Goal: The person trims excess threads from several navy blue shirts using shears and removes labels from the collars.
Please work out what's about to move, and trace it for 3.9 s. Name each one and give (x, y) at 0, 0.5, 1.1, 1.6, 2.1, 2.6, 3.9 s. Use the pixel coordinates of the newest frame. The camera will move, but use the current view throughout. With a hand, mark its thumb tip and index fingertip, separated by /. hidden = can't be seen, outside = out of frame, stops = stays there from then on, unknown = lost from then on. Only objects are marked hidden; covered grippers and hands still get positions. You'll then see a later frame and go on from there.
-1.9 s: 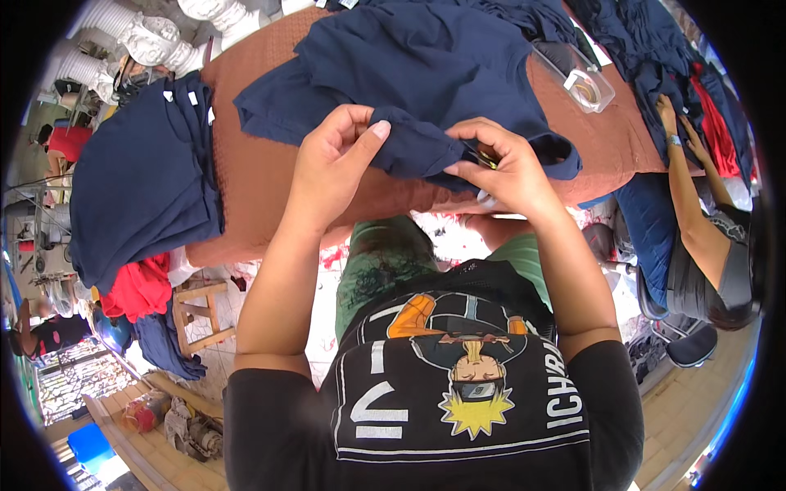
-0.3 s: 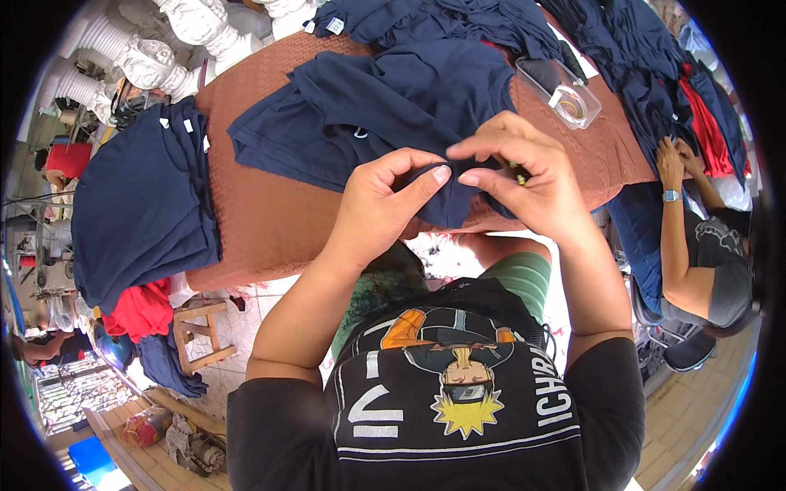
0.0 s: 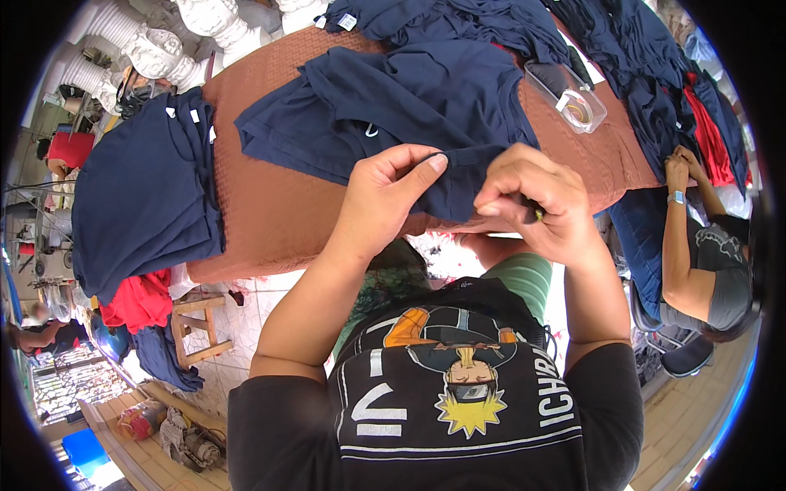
navy blue T-shirt: (399, 120) (392, 120) (407, 123) (437, 118) (436, 115) (460, 110) (411, 133)
yellow-handled thread snips: (531, 206) (499, 168) (572, 124) (591, 153) (591, 154) (593, 167) (470, 203)
left hand: (440, 159)/(448, 160) (439, 162)/(450, 164) (409, 142)/(409, 116) (479, 172)/(478, 149) (465, 177)/(468, 128) (469, 190)/(485, 142) (412, 222)/(400, 213)
right hand: (486, 204)/(489, 189) (492, 183)/(487, 151) (539, 122)/(549, 109) (557, 137)/(564, 124) (558, 140)/(564, 127) (564, 162)/(570, 144) (475, 197)/(460, 180)

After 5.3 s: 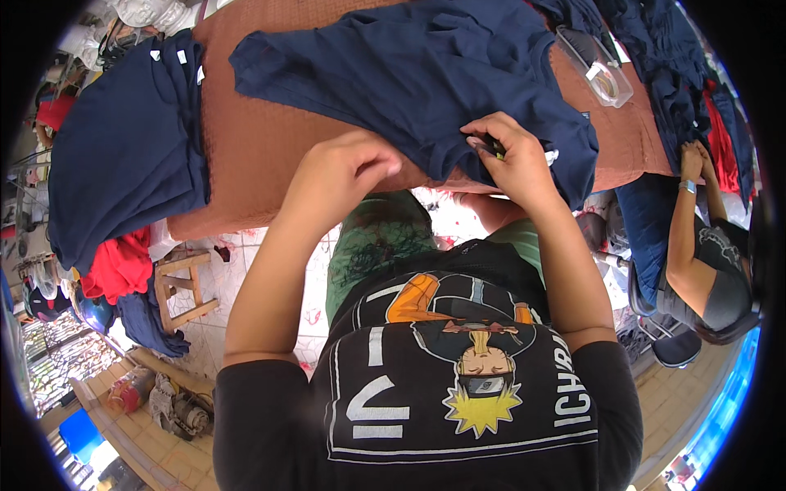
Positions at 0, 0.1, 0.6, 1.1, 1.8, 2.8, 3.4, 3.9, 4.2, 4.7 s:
yellow-handled thread snips: (491, 146) (492, 147) (488, 136) (483, 112) (422, 141) (419, 145) (420, 142) (407, 140) (412, 136) (408, 132)
left hand: (389, 172)/(387, 166) (361, 224)/(357, 217) (389, 121)/(381, 110) (368, 136)/(361, 123) (381, 151)/(383, 144) (386, 149)/(381, 120) (377, 155)/(380, 145) (379, 158)/(384, 147) (378, 161)/(383, 149) (379, 175)/(370, 176)
right hand: (475, 146)/(468, 130) (476, 147)/(468, 131) (469, 139)/(471, 121) (465, 120)/(469, 96) (420, 147)/(417, 133) (422, 153)/(415, 135) (423, 150)/(416, 135) (416, 147)/(410, 134) (418, 143)/(411, 131) (422, 140)/(412, 125)

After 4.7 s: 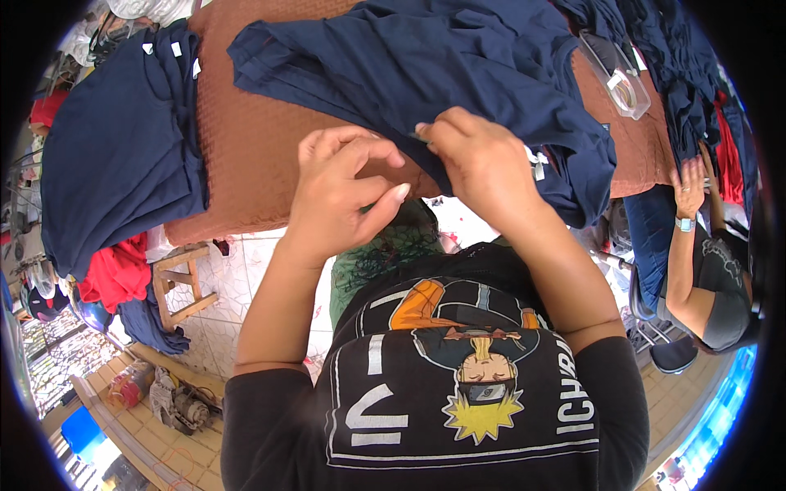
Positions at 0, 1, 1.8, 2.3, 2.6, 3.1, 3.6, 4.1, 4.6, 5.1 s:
navy blue T-shirt: (448, 81) (448, 81) (453, 90) (452, 88) (453, 86) (466, 80) (457, 93) (458, 90) (453, 86) (452, 87)
yellow-handled thread snips: (426, 139) (488, 159) (469, 161) (466, 158) (463, 156) (496, 142) (481, 175) (496, 148) (479, 172) (473, 173)
left hand: (394, 186)/(385, 187) (405, 196)/(401, 187) (415, 164)/(413, 159) (413, 148)/(411, 142) (414, 145)/(411, 137) (405, 214)/(407, 205) (439, 192)/(446, 163) (440, 169)/(436, 166) (439, 157)/(438, 163) (442, 161)/(438, 163)
right hand: (441, 148)/(431, 132) (481, 163)/(479, 147) (460, 169)/(454, 155) (459, 164)/(452, 149) (456, 164)/(448, 150) (480, 154)/(480, 132) (456, 183)/(462, 173) (470, 155)/(471, 143) (474, 180)/(475, 165) (468, 181)/(468, 169)

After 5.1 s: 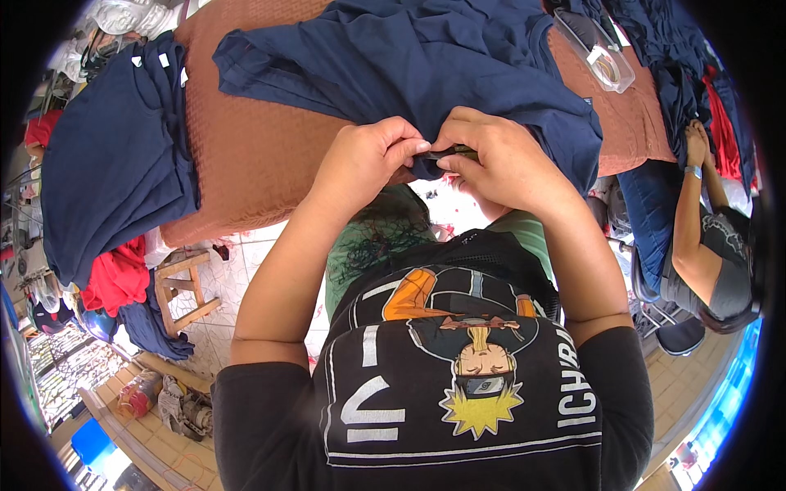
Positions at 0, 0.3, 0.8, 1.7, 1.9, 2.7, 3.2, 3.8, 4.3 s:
navy blue T-shirt: (424, 71) (422, 69) (426, 72) (426, 72) (426, 72) (445, 67) (446, 65) (446, 66) (402, 54)
yellow-handled thread snips: (452, 153) (453, 150) (474, 130) (487, 128) (492, 123) (496, 109) (487, 172) (484, 142) (620, 112)
left hand: (420, 145)/(417, 147) (415, 138)/(412, 139) (346, 175)/(353, 213) (368, 201)/(358, 199) (387, 215)/(371, 199) (423, 151)/(432, 106) (436, 136)/(430, 104) (432, 136)/(428, 110) outside
right hand: (447, 162)/(446, 150) (450, 159)/(449, 147) (466, 143)/(463, 120) (476, 142)/(474, 117) (478, 140)/(477, 112) (459, 106)/(460, 95) (476, 148)/(467, 135) (475, 154)/(478, 126) (597, 111)/(611, 91)

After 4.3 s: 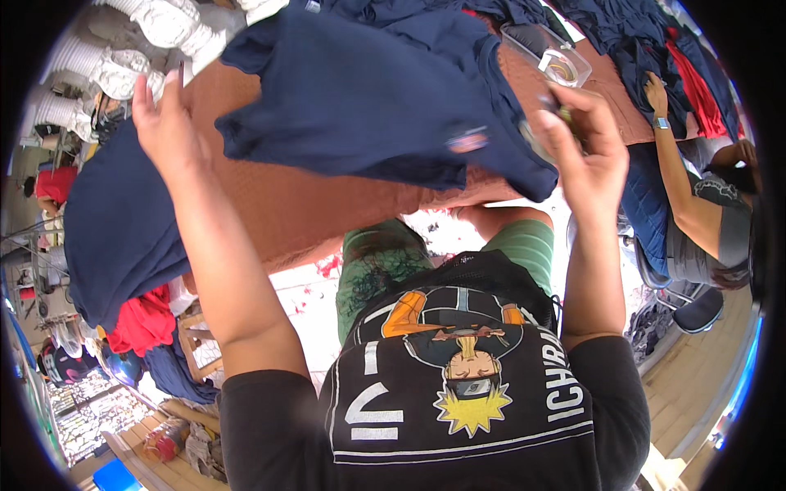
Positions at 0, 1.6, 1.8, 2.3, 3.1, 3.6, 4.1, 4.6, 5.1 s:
navy blue T-shirt: (375, 104) (383, 15) (385, 117) (372, 82) (169, 111) (53, 174) (118, 208) stops
yellow-handled thread snips: (561, 113) hidden hidden hidden hidden hidden hidden (492, 138) (483, 132)

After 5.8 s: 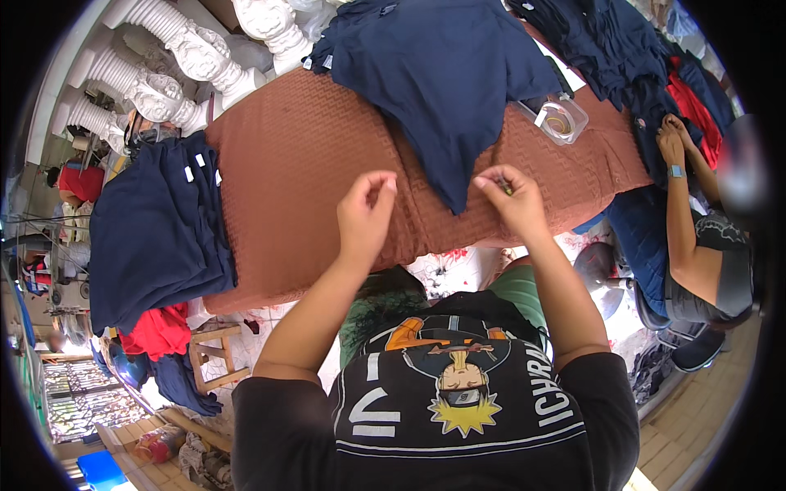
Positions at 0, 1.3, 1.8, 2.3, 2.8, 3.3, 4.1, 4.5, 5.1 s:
navy blue T-shirt: (436, 80) (440, 63) outside (391, 145) (413, 171) (404, 176) (402, 189) (440, 184) (377, 182)
yellow-handled thread snips: (504, 185) (455, 176) hidden hidden hidden (552, 147) (554, 221) (564, 201) (495, 222)
left hand: (397, 184)/(397, 180) (330, 18)/(330, 22) unknown
right hand: (474, 182)/(478, 177) (447, 172)/(450, 166) unknown

